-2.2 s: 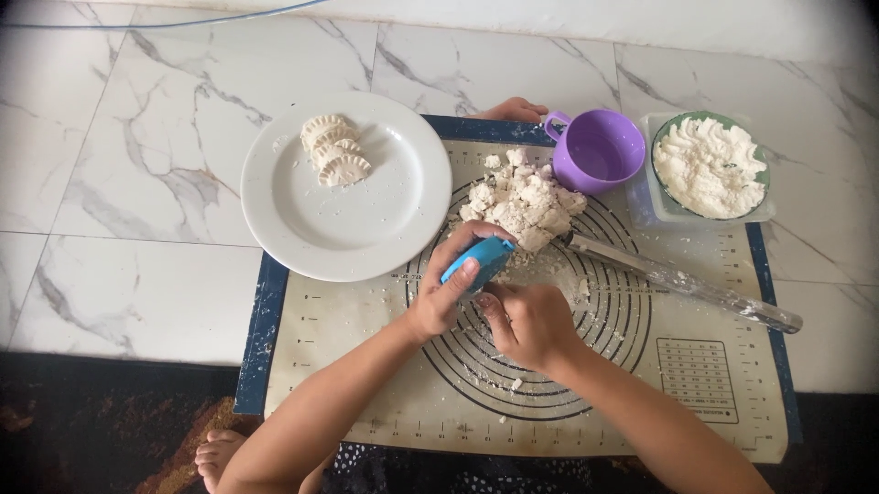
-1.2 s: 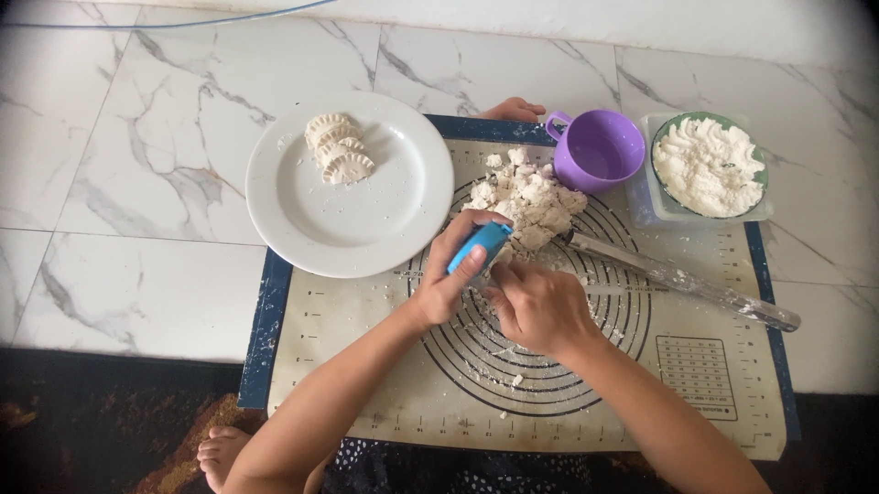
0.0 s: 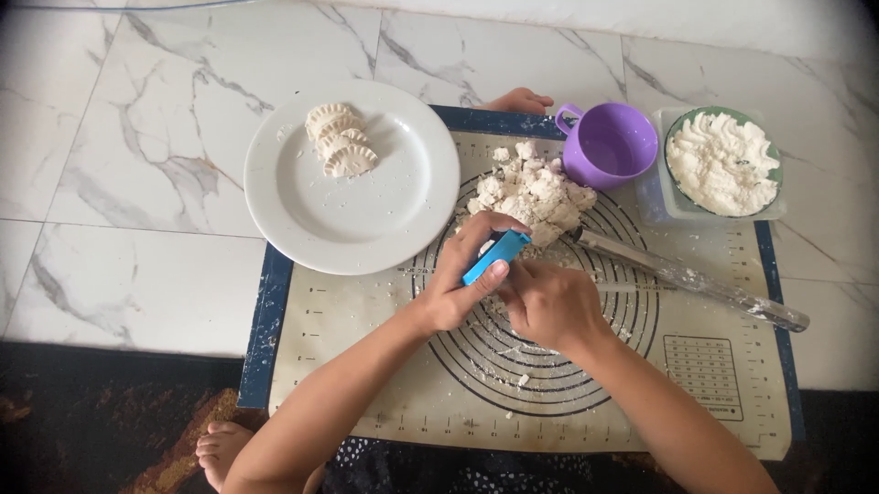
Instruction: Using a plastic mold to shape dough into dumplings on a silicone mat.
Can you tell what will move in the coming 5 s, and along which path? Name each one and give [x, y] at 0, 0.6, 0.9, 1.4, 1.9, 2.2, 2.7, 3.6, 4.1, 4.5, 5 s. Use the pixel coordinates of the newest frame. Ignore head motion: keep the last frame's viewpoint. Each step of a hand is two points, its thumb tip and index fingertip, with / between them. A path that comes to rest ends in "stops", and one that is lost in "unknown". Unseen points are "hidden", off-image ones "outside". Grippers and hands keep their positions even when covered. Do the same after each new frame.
blue plastic dumpling mold: [496, 257] [476, 250] [476, 250] [476, 247] [474, 253] [475, 253] [483, 260] [481, 259] [488, 263] [476, 255] [493, 269]
translucent white plastic knife: [566, 285] [542, 298] [549, 295] [548, 305] [540, 307] [537, 307] [527, 329] [531, 322] [538, 329] [579, 277] [580, 267]
left hand: [504, 268]/[525, 232] [444, 229]/[497, 209] [454, 240]/[496, 208] [479, 260]/[498, 217] [449, 243]/[487, 213] [460, 247]/[490, 215] [471, 270]/[494, 223] [490, 282]/[494, 219] [497, 283]/[503, 221] [436, 237]/[491, 207] [465, 240]/[511, 215]
right hand: [490, 287]/[520, 294] [483, 304]/[501, 304] [496, 291]/[491, 292] [501, 294]/[487, 289] [497, 300]/[468, 284] [494, 301]/[471, 286] [489, 307]/[471, 295] [499, 281]/[480, 306] [516, 266]/[502, 280] [522, 265]/[529, 269] [539, 250]/[534, 255]

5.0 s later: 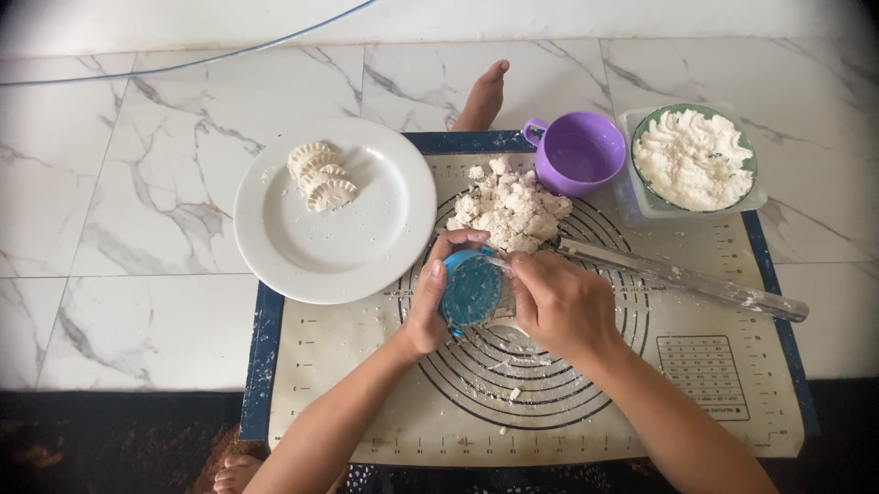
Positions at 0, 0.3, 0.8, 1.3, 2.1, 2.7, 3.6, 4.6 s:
blue plastic dumpling mold: [470, 290] [477, 294] [485, 297] [483, 307] [483, 309] [479, 311] [473, 320] [477, 313]
translucent white plastic knife: [560, 279] [561, 282] [561, 284] [557, 290] [566, 292] [564, 292] [573, 297] [573, 296]
left hand: [436, 265]/[486, 234] [463, 272]/[504, 243] [473, 271]/[514, 239] [479, 273]/[513, 253] [483, 271]/[518, 269] [477, 262]/[517, 282] [475, 262]/[511, 294] [466, 259]/[517, 282]
right hand: [518, 266]/[515, 270] [531, 275]/[514, 275] [533, 274]/[515, 271] [533, 274]/[519, 279] [529, 275]/[516, 284] [527, 275]/[515, 281] [531, 283]/[507, 278] [497, 327]/[530, 302]

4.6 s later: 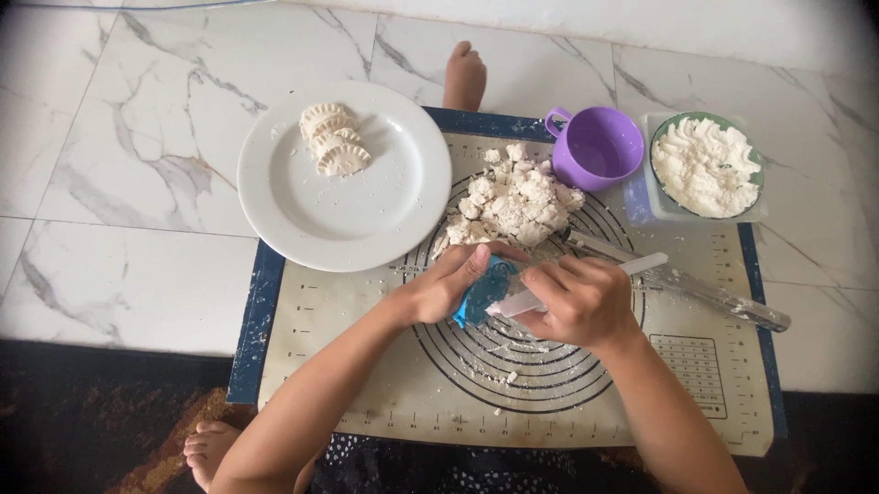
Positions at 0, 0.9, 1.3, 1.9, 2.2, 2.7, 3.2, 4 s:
blue plastic dumpling mold: [485, 291] [485, 272] [490, 275] [487, 272] [486, 273] [487, 276] [486, 276] [474, 265]
translucent white plastic knife: [577, 284] [578, 264] [577, 268] [573, 268] [571, 267] [568, 273] stops
left hand: [484, 234]/[523, 265] [464, 227]/[526, 231] [472, 239]/[521, 235] [470, 238]/[518, 236] [471, 238]/[519, 237] [474, 242]/[517, 238] [472, 244]/[515, 239] [461, 247]/[498, 220]
right hand: [499, 308]/[532, 287] [532, 254]/[530, 239] [530, 249]/[521, 244] [526, 248]/[521, 252] [525, 248]/[522, 254] [515, 256]/[513, 265] [521, 254]/[522, 258] [504, 273]/[522, 270]

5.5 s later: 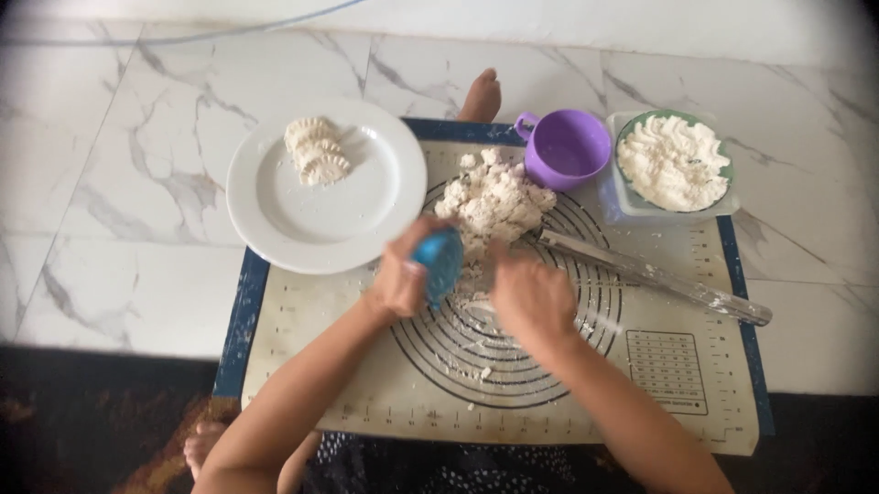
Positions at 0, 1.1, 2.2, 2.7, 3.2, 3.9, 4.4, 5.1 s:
blue plastic dumpling mold: [438, 265] [448, 266] [447, 266] [448, 268] [457, 283] [456, 326] [458, 332] [458, 286]
translucent white plastic knife: [552, 299] [538, 289] [535, 287] [534, 287] [535, 295] [537, 288] [533, 300] [540, 288]
left hand: [445, 267]/[479, 221] [425, 252]/[474, 229] [426, 250]/[472, 228] [424, 249]/[477, 231] [434, 235]/[494, 258] [463, 256]/[486, 278] [479, 263]/[493, 305] [462, 255]/[481, 264]
right hand: [509, 271]/[498, 261] [499, 255]/[498, 250] [497, 256]/[495, 251] [501, 258]/[497, 247] [496, 263]/[500, 259] [479, 285]/[491, 289] [485, 298]/[490, 303] [486, 288]/[495, 285]

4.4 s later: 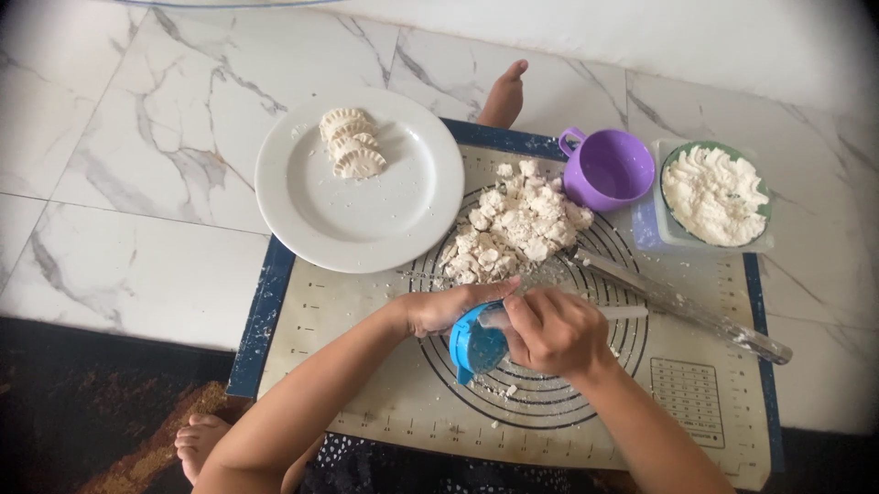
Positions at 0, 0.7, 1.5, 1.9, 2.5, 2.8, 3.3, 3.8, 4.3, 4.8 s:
blue plastic dumpling mold: [479, 340] [493, 295] [492, 290] [495, 286] [492, 282] [494, 283] [490, 279] [492, 276] [484, 267] [485, 273]
translucent white plastic knife: [563, 316] [574, 306] [570, 307] [568, 303] [565, 304] [564, 311] [562, 305] [559, 305] [572, 294] [571, 295]
left hand: [510, 273]/[515, 316] [506, 265]/[516, 275] [503, 257]/[523, 268] [500, 270]/[521, 257] [494, 268]/[518, 246] [500, 279]/[522, 249] [505, 285]/[517, 239] [511, 303]/[512, 229] [482, 264]/[501, 225] [498, 288]/[505, 237]
right hand: [514, 309]/[516, 314] [519, 299]/[526, 297] [507, 297]/[518, 299] [502, 297]/[511, 300] [497, 302]/[508, 302] [495, 305]/[505, 308] [497, 301]/[501, 305] [499, 303]/[505, 308] [524, 279]/[522, 278] [523, 277]/[512, 282]

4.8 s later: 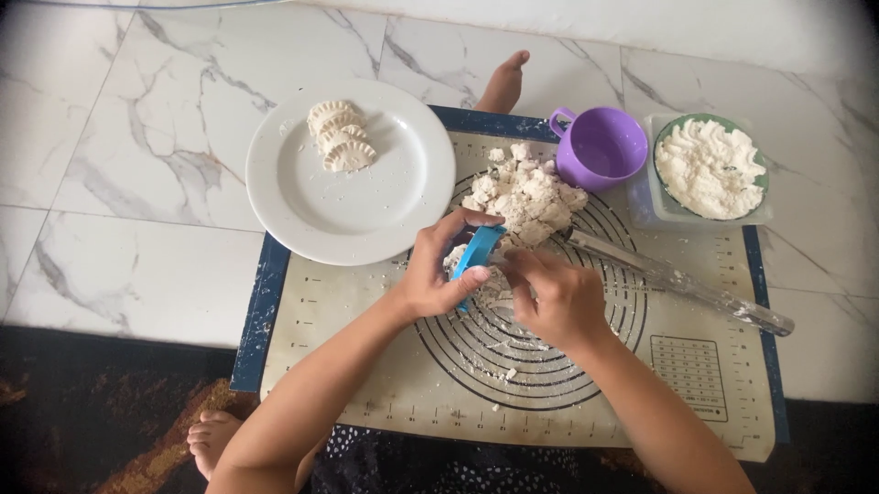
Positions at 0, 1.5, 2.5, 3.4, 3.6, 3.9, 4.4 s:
blue plastic dumpling mold: [477, 261] [466, 268] [465, 266] [463, 262] [470, 263] [452, 237] [401, 187]
translucent white plastic knife: [566, 279] [552, 291] [544, 295] [541, 295] [547, 295] [563, 277] [632, 238]
left hand: [489, 275]/[496, 223] [468, 282]/[493, 221] [464, 269]/[496, 219] [467, 267]/[492, 221] [483, 285]/[496, 228] [446, 226]/[473, 194] [357, 157]/[394, 149]
right hand: [517, 263]/[506, 268] [503, 275]/[501, 284] [489, 294]/[495, 293] [481, 290]/[487, 293] [490, 289]/[482, 295] [510, 268]/[503, 268] [615, 211]/[618, 187]

